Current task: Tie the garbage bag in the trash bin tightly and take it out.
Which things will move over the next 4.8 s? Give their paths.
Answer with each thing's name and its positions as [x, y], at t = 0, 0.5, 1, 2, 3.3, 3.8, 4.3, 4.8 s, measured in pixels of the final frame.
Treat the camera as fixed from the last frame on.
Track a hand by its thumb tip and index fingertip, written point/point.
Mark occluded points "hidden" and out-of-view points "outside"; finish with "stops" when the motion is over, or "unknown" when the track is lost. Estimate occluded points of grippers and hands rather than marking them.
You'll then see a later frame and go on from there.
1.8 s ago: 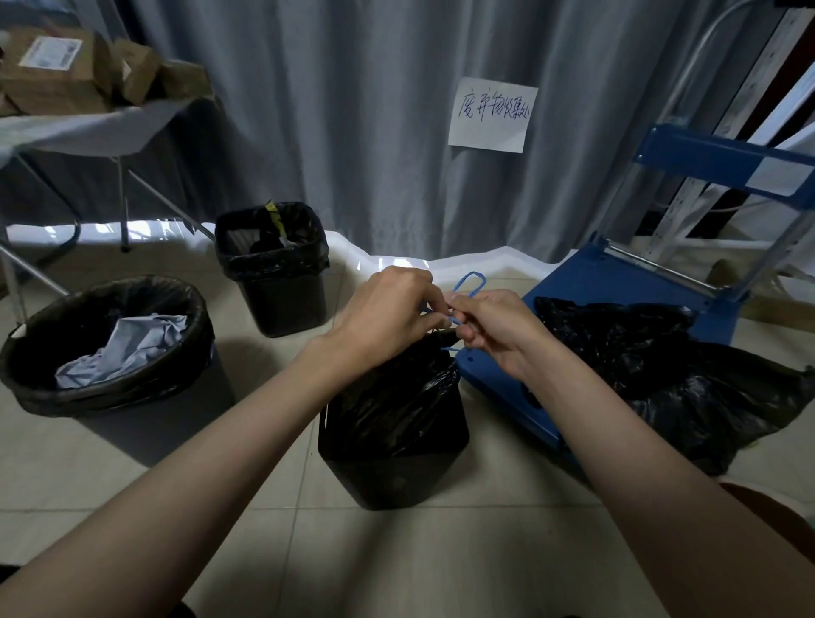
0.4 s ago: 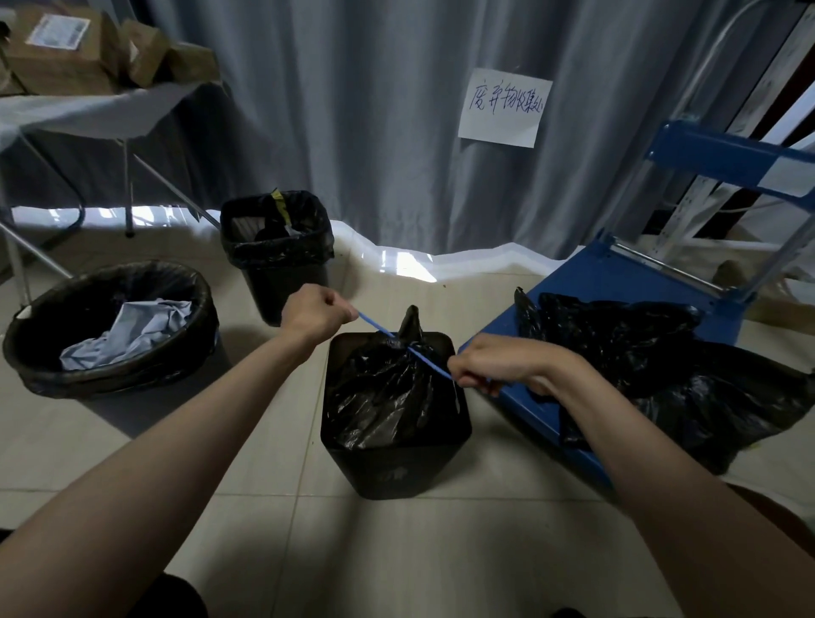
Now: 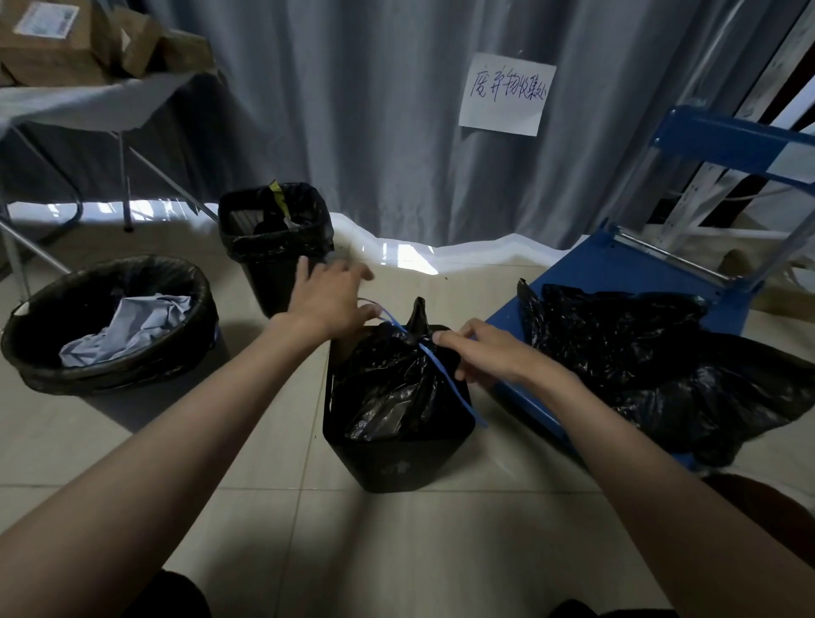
filled black garbage bag with blue drawstring: [390, 386] [405, 399] [403, 400] [401, 385] [401, 385] [404, 385] [402, 386] [411, 390]
left hand: [381, 304]/[370, 277] [412, 373]/[410, 338] [421, 369]/[412, 347] [405, 331]/[387, 342] [434, 315]/[422, 322] [430, 306]/[418, 322] [436, 332]/[426, 336] [446, 326]/[443, 316]
right hand: [432, 337]/[457, 355] [433, 365]/[439, 348] [440, 360]/[435, 355] [432, 314]/[418, 321] [436, 306]/[430, 313] [441, 301]/[435, 307] [430, 304]/[427, 310] [443, 311]/[434, 316]

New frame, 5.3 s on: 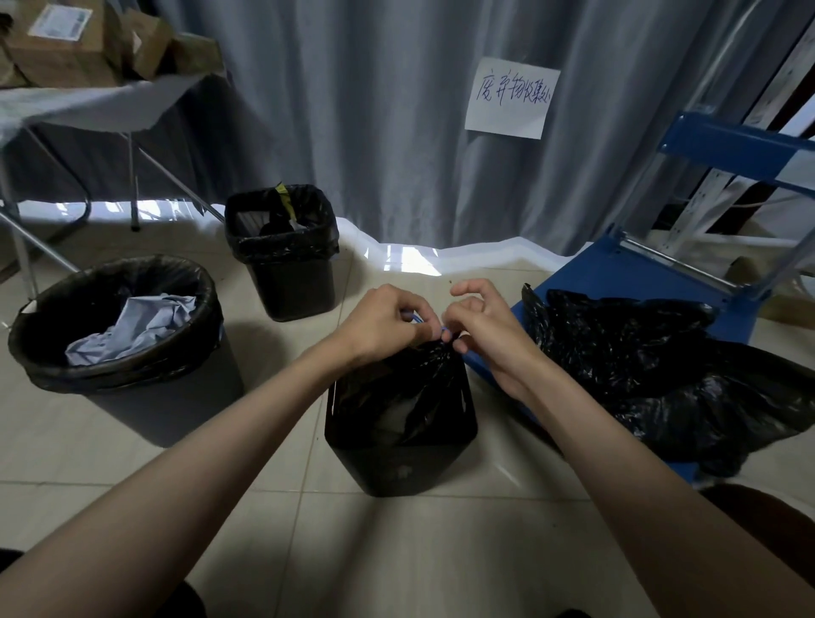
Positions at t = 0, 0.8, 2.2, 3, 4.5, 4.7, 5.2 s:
left hand: [431, 330]/[437, 332] [416, 329]/[423, 338] [393, 320]/[395, 325] [395, 314]/[386, 318] [423, 326]/[421, 313] [428, 331]/[421, 318] [420, 332]/[415, 322]
right hand: [441, 320]/[446, 296] [411, 339]/[423, 335] [426, 373]/[433, 381] [426, 324]/[428, 325] [428, 319]/[419, 325] [428, 321]/[418, 329] [435, 319]/[435, 314]

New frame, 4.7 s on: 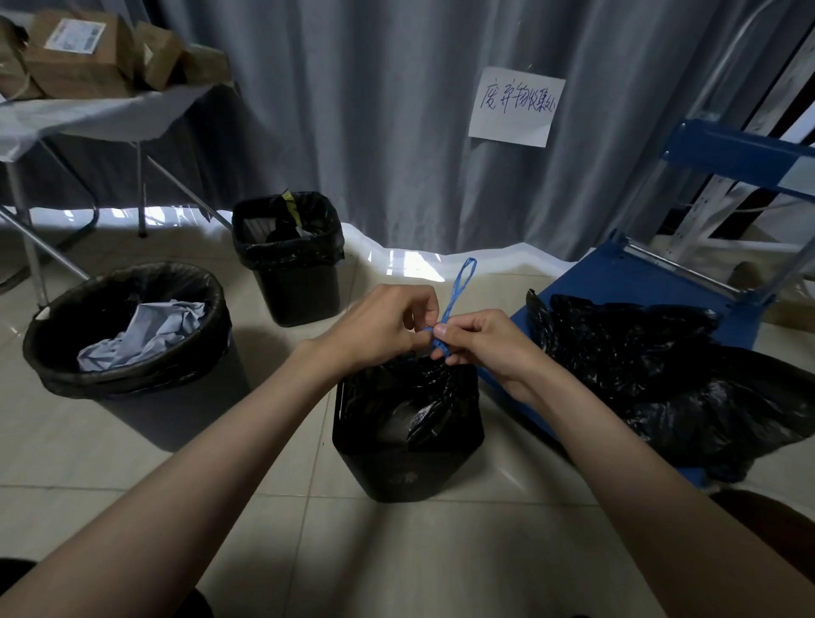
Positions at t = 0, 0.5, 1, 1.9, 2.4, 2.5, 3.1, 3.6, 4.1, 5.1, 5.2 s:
left hand: [435, 338]/[429, 325] [427, 338]/[423, 329] [442, 339]/[430, 332] [455, 342]/[442, 340] [437, 335]/[424, 333] [432, 336]/[420, 334] [423, 331]/[420, 333] [427, 334]/[421, 330] [428, 334]/[421, 326] [409, 329]/[404, 320] [406, 327]/[401, 318]
right hand: [435, 327]/[425, 336] [443, 326]/[442, 320] [442, 318]/[442, 319] [454, 320]/[453, 331] [437, 334]/[441, 296] [433, 340]/[437, 303] [416, 339]/[430, 335] [424, 342]/[434, 341] [427, 340]/[441, 339] [434, 359]/[434, 356] [439, 365]/[439, 363]

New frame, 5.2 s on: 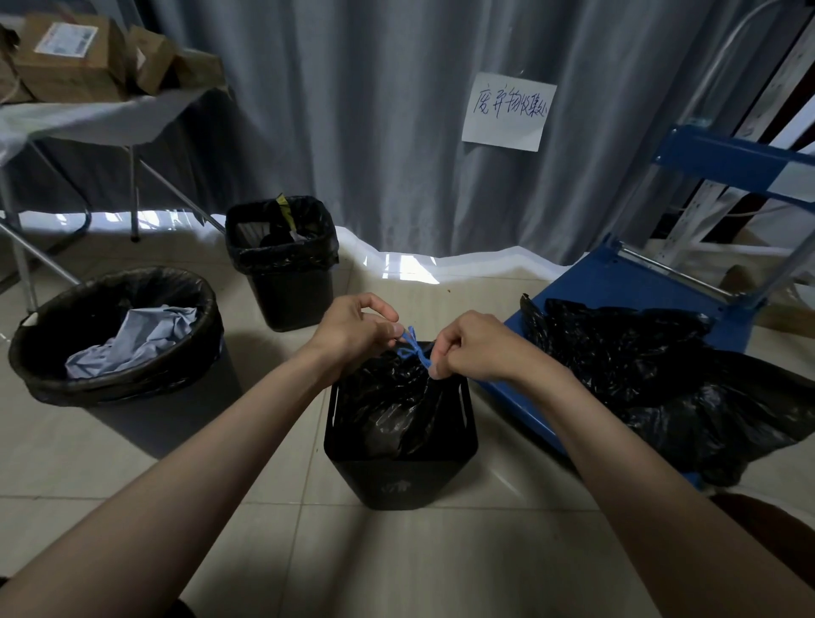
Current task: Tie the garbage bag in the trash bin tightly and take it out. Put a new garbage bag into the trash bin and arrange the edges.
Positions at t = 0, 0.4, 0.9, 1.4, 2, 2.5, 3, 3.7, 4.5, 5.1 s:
filled black garbage bag with blue drawstring: [399, 408] [397, 409] [399, 405] [406, 413] [406, 371] [403, 316] [425, 164] [481, 231] [491, 260] [524, 239]
left hand: [399, 332]/[394, 323] [395, 330]/[390, 323] [399, 325]/[397, 315] [425, 401]/[388, 383] [391, 331]/[392, 329] [401, 196]/[405, 206] [427, 41]/[427, 42] [469, 189]/[470, 189] [491, 249]/[487, 210] [570, 243]/[565, 206]
right hand: [432, 371]/[432, 369] [439, 385]/[435, 381] [426, 354]/[430, 346] [444, 364]/[445, 359] [438, 321]/[437, 317] [454, 212]/[449, 199] [483, 35]/[487, 16] [510, 197]/[511, 196] [511, 249]/[524, 224] [660, 254]/[670, 223]

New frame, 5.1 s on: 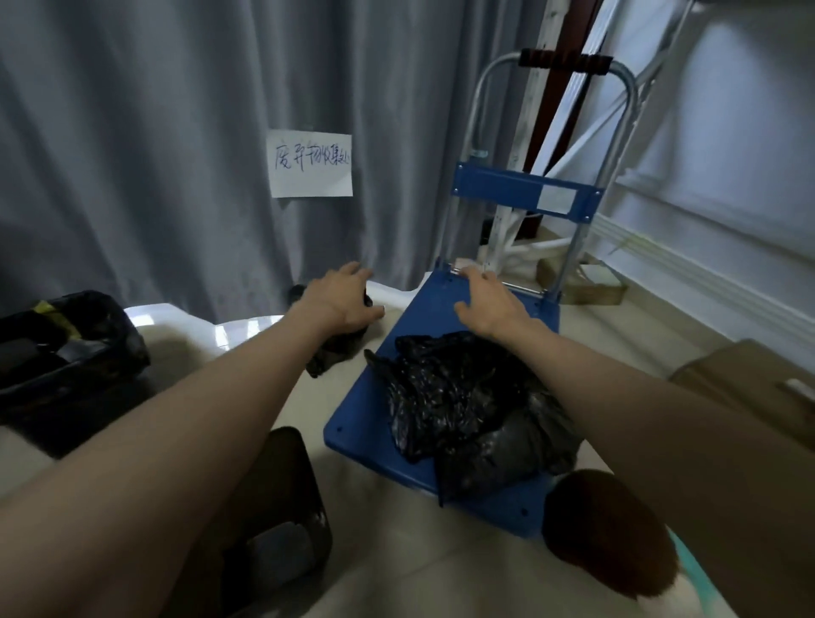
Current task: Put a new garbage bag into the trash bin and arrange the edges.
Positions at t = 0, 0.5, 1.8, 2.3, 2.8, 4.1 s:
empty black garbage bag: [439, 386] [452, 380] [363, 317] [274, 371] [275, 388] [244, 492]
left hand: [381, 308]/[370, 269] [465, 437]/[460, 402] [317, 307]/[292, 261] [132, 372]/[144, 363] [129, 372]/[121, 387] [227, 428]/[218, 444]
right hand: [460, 301]/[462, 269] [498, 399]/[480, 376] [429, 281]/[416, 273] [321, 337]/[309, 322] [338, 338]/[325, 350] [278, 367]/[252, 413]

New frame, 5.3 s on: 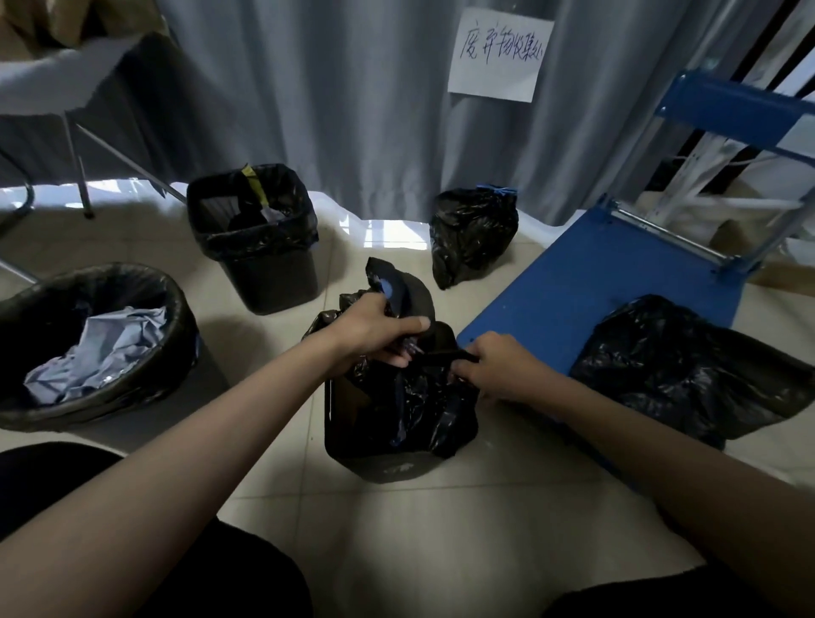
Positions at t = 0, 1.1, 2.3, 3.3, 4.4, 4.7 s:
empty black garbage bag: [410, 382] [428, 394] [410, 410] [414, 400] [407, 390] [407, 384]
left hand: [429, 319]/[420, 321] [401, 409]/[419, 378] [402, 341]/[396, 279] [389, 311]/[387, 303] [356, 335]/[351, 317] [469, 425]/[422, 416]
right hand: [453, 361]/[460, 378] [471, 378]/[474, 359] [445, 385]/[428, 398] [477, 348]/[468, 345] [480, 350]/[475, 355] [488, 397]/[465, 393]

